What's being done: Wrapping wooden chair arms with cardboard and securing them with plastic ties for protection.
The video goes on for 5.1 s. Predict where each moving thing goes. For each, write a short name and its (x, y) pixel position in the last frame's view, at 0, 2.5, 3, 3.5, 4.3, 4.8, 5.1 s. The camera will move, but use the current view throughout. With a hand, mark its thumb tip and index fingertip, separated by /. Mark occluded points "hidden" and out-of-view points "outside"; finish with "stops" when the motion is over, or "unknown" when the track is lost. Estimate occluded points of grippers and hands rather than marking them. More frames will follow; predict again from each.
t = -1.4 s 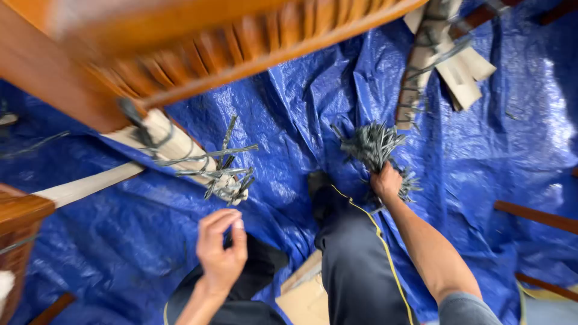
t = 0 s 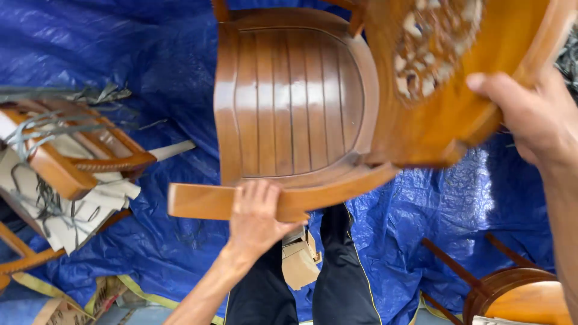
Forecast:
wooden armchair with carved back: (352, 104) (337, 100) (333, 102) (326, 89) (218, 80) (142, 51) (185, 16)
stack of cardboard strips: (501, 321) (501, 321) (501, 321) (501, 321) (501, 321) (477, 233) (475, 249)
left hand: (306, 220)/(274, 187) (231, 105)/(220, 114) (227, 97)/(219, 105) (266, 143)/(256, 129) (225, 183)/(211, 177) (174, 182)/(146, 176) (202, 156)/(176, 148)

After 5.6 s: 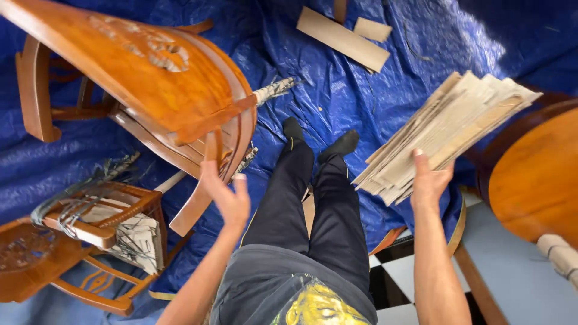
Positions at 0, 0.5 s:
wooden armchair with carved back: (158, 99) (72, 116)
stack of cardboard strips: (443, 135) (49, 184)
left hand: (239, 175)/(212, 162) (196, 221)/(193, 200)
right hand: (416, 152)/(444, 140) (176, 223)/(174, 180)

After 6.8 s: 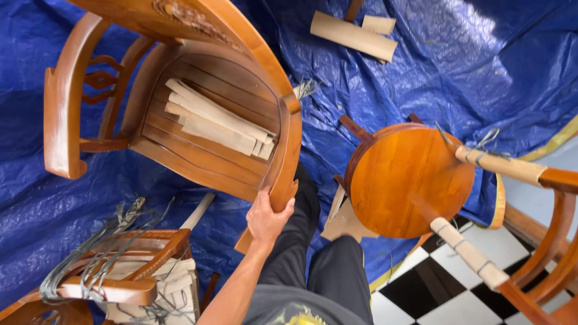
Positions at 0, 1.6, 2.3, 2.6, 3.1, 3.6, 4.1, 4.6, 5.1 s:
wooden armchair with carved back: (194, 95) (229, 107) (221, 137) (204, 129) (199, 151) (205, 147) stops
small bundle of gray plastic ties: hidden hidden (283, 19) outside (212, 43) (176, 109) (202, 100) (220, 98) (220, 98)
single corrugated cardboard strip: hidden hidden hidden hidden hidden hidden (228, 133) (233, 128) (202, 143)
left hand: (291, 199)/(268, 186) (302, 208)/(281, 199) (259, 230)/(229, 230) (263, 220)/(232, 222) (269, 218)/(239, 221) (247, 207)/(233, 201) (243, 131)/(231, 132) (243, 135)/(237, 135) (211, 156)/(207, 156)

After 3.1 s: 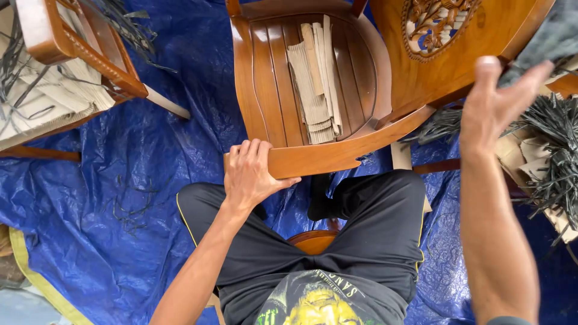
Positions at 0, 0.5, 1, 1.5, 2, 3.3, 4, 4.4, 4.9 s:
wooden armchair with carved back: (366, 72) (364, 76) (364, 76) (364, 76) (364, 76) (364, 76) (364, 76) (364, 76) (389, 39)
small bundle of gray plastic ties: (546, 50) (353, 31) (352, 53) (362, 70) stops
single corrugated cardboard strip: hidden hidden (292, 91) (300, 94) (288, 69) (294, 170) (295, 171) (300, 170) (305, 165)
left hand: (299, 181)/(266, 151) (303, 151)/(282, 133) (304, 106)/(293, 95) (301, 108)/(292, 102) (279, 85)/(274, 80) (286, 188)/(278, 167) (307, 196)/(287, 156) (308, 195)/(288, 158) (310, 184)/(295, 153)
right hand: (488, 73)/(537, 41) (351, 45)/(365, 36) (344, 53)/(360, 31) (319, 106)/(316, 90) (320, 92)/(320, 77) (314, 183)/(322, 144) (311, 191)/(322, 151) (313, 189)/(324, 152) (320, 182)/(325, 153)

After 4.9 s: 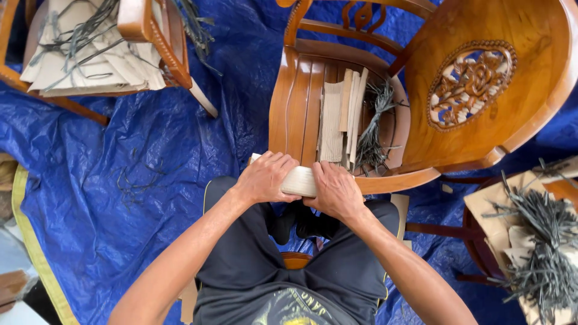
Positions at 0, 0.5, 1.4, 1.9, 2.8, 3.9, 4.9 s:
wooden armchair with carved back: (393, 104) (375, 101) (382, 121) (382, 109) stops
small bundle of gray plastic ties: (375, 122) (375, 122) (375, 122) (375, 122) (375, 113) (309, 143) (305, 132)
single corrugated cardboard strip: (300, 181) (299, 176) (300, 170) (300, 161) (302, 169) (299, 168) (292, 165)
left hand: (299, 198)/(294, 167) (298, 194)/(295, 163) (303, 194)/(298, 158) (301, 184)/(294, 152) (299, 184)/(292, 158) (300, 188)/(295, 153) (287, 129)/(288, 130)
right hand: (308, 200)/(319, 175) (306, 195)/(317, 169) (308, 190)/(322, 166) (307, 181)/(326, 160) (364, 105)/(376, 105) (313, 162)/(318, 153) (308, 145)/(315, 138)

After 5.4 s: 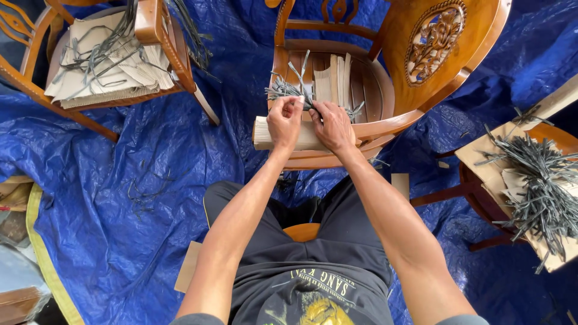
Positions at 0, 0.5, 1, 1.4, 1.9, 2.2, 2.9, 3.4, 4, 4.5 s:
small bundle of gray plastic ties: (305, 99) (307, 102) (308, 103) (309, 101) (308, 104) (307, 106) (323, 97) (365, 77) (336, 100) (336, 100)
single gray plastic tie: hidden hidden hidden hidden hidden hidden (264, 96) (271, 93) (284, 103) (323, 98)
left hand: (300, 97)/(296, 100) (306, 99)/(304, 102) (292, 98)/(292, 96) (284, 94)/(284, 93) (288, 94)/(288, 94) (290, 93)/(292, 93) (267, 92)/(274, 93) (263, 94)/(270, 95) (283, 100)/(286, 102) (330, 154)/(315, 123)
right hand: (311, 111)/(314, 102) (310, 113)/(310, 107) (314, 110)/(316, 106) (316, 107)/(319, 102) (315, 110)/(312, 100) (313, 113)/(308, 103) (330, 99)/(330, 96) (375, 80)/(384, 64) (315, 112)/(318, 111) (340, 108)/(343, 100)

